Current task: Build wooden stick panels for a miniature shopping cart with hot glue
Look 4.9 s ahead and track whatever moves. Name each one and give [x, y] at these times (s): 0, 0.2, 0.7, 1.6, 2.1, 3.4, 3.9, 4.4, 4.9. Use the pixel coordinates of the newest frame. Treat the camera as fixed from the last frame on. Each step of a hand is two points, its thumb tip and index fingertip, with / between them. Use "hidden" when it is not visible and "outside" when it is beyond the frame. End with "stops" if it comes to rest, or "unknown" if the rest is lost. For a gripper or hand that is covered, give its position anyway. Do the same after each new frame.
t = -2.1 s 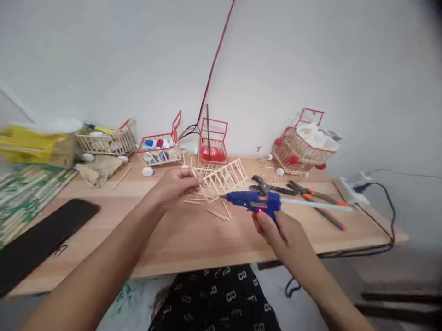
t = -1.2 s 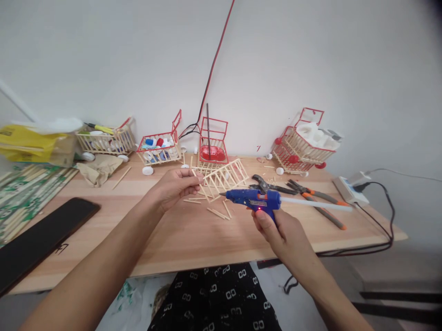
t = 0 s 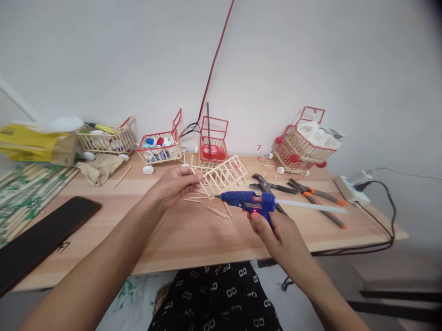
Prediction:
blue hot glue gun: [253, 201] [252, 202] [253, 201] [261, 198] [265, 191] [250, 185] [250, 185] [245, 188] [244, 188]
ladder-like wooden stick panel: [222, 177] [223, 176] [222, 176] [223, 176] [225, 178] [226, 184] stops
left hand: [204, 177]/[202, 177] [204, 177]/[203, 176] [204, 178]/[202, 176] [204, 177]/[202, 177] [206, 179]/[204, 179] [210, 183]/[204, 184] stops
right hand: [254, 213]/[255, 227] [253, 213]/[250, 221] [253, 213]/[252, 222] [260, 211]/[258, 218] [263, 202]/[258, 209] [248, 196]/[251, 205] [248, 196]/[249, 206] [244, 198]/[245, 207] [242, 198]/[244, 206]

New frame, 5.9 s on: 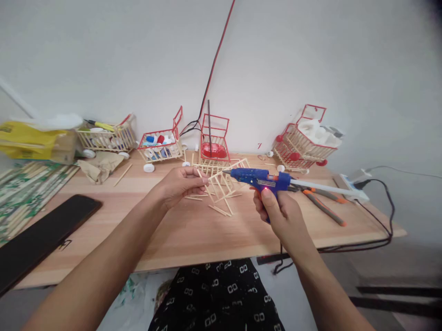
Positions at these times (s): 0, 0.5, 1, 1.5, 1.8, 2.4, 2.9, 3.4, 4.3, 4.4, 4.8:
blue hot glue gun: [265, 180] [295, 174] [271, 181] [279, 196] [271, 198] [263, 200] [265, 198] [262, 183] [284, 177] [288, 177] [295, 178]
right hand: [263, 191]/[257, 201] [294, 182]/[279, 191] [269, 192]/[261, 201] [277, 208]/[272, 221] [270, 210]/[267, 220] [261, 210]/[258, 219] [264, 209]/[262, 218] [260, 194]/[255, 199] [281, 189]/[272, 196] [285, 189]/[276, 199] [293, 189]/[282, 199]

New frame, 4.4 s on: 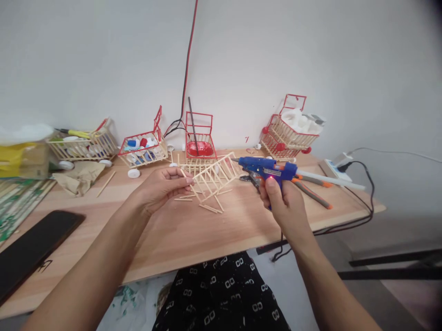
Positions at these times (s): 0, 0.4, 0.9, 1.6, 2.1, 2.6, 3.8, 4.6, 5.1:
blue hot glue gun: [271, 169] [277, 169] [264, 171] [256, 170] [255, 170] [292, 166] [274, 159] [266, 164] [265, 164]
ladder-like wooden stick panel: [214, 177] [215, 176] [215, 178] [215, 178] [215, 179] [214, 169] [244, 185] [246, 188] [247, 189]
left hand: [195, 181]/[189, 180] [195, 180]/[188, 180] [196, 182]/[190, 180] [196, 182]/[190, 180] [196, 182]/[189, 181] [194, 178]/[190, 176] [204, 202]/[217, 195] stops
right hand: [268, 181]/[262, 191] [276, 180]/[268, 191] [264, 182]/[256, 191] [253, 180]/[252, 190] [252, 180]/[251, 188] [289, 176]/[277, 187] [289, 166]/[286, 191] [276, 171]/[287, 190] [271, 173]/[291, 190]

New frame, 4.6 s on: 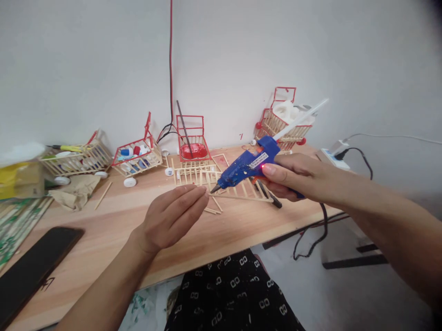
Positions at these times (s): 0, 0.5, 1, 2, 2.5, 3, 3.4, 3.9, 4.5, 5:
blue hot glue gun: [253, 163] [254, 163] [254, 161] [259, 162] [260, 161] [269, 150] [285, 145] [229, 127] [197, 123] [208, 129]
ladder-like wooden stick panel: [238, 188] [238, 189] [237, 187] [236, 186] [235, 186] [234, 182] [231, 181] [238, 189] [227, 188] [233, 192]
left hand: [197, 208]/[210, 199] [198, 209]/[212, 199] [197, 207]/[209, 198] [196, 207]/[210, 196] [196, 206]/[209, 197] [191, 207]/[208, 195] [192, 205]/[207, 193] [202, 213]/[215, 204] [200, 210]/[210, 202] [204, 214]/[214, 207]
right hand: [262, 170]/[278, 187] [259, 172]/[282, 187] [263, 170]/[286, 189] [269, 170]/[294, 192] [270, 170]/[294, 189] [281, 155]/[279, 179] [286, 157]/[284, 160] [237, 141]/[240, 129] [208, 139]/[212, 126] [216, 146]/[221, 135]

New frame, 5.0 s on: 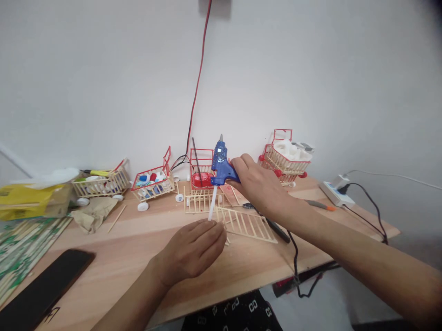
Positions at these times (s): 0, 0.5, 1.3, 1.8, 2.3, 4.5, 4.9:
blue hot glue gun: [222, 165] [260, 160] [260, 190] [259, 189] [259, 189] [288, 193] [270, 203]
right hand: [228, 180]/[232, 171] [260, 171]/[258, 178] [267, 194]/[279, 216] [266, 193]/[278, 217] [265, 194]/[277, 216] [297, 193]/[297, 223] [281, 210]/[293, 235]

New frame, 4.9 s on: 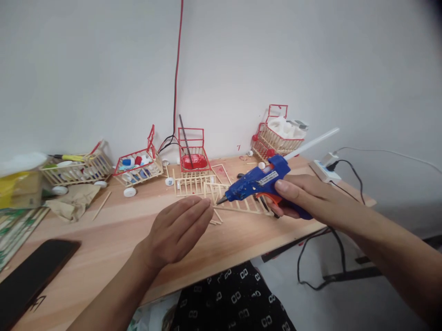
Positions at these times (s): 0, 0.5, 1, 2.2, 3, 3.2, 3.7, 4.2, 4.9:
blue hot glue gun: [262, 180] [259, 181] [262, 180] [269, 179] [265, 179] [266, 179] [273, 179] [268, 175] [318, 163]
ladder-like wooden stick panel: [239, 200] [238, 200] [238, 200] [236, 195] [236, 195] [236, 195] [236, 193] [236, 193] [225, 182]
left hand: [201, 224]/[214, 212] [202, 224]/[213, 211] [201, 222]/[212, 211] [200, 218]/[211, 209] [201, 218]/[212, 209] [201, 217]/[212, 209] [200, 216]/[213, 208] [199, 217]/[212, 208] [187, 210]/[200, 199]
right hand: [274, 185]/[285, 211] [269, 185]/[280, 211] [271, 184]/[285, 209] [276, 184]/[290, 209] [274, 185]/[288, 207] [275, 185]/[290, 208] [282, 186]/[296, 211] [277, 181]/[290, 206] [321, 174]/[313, 192]

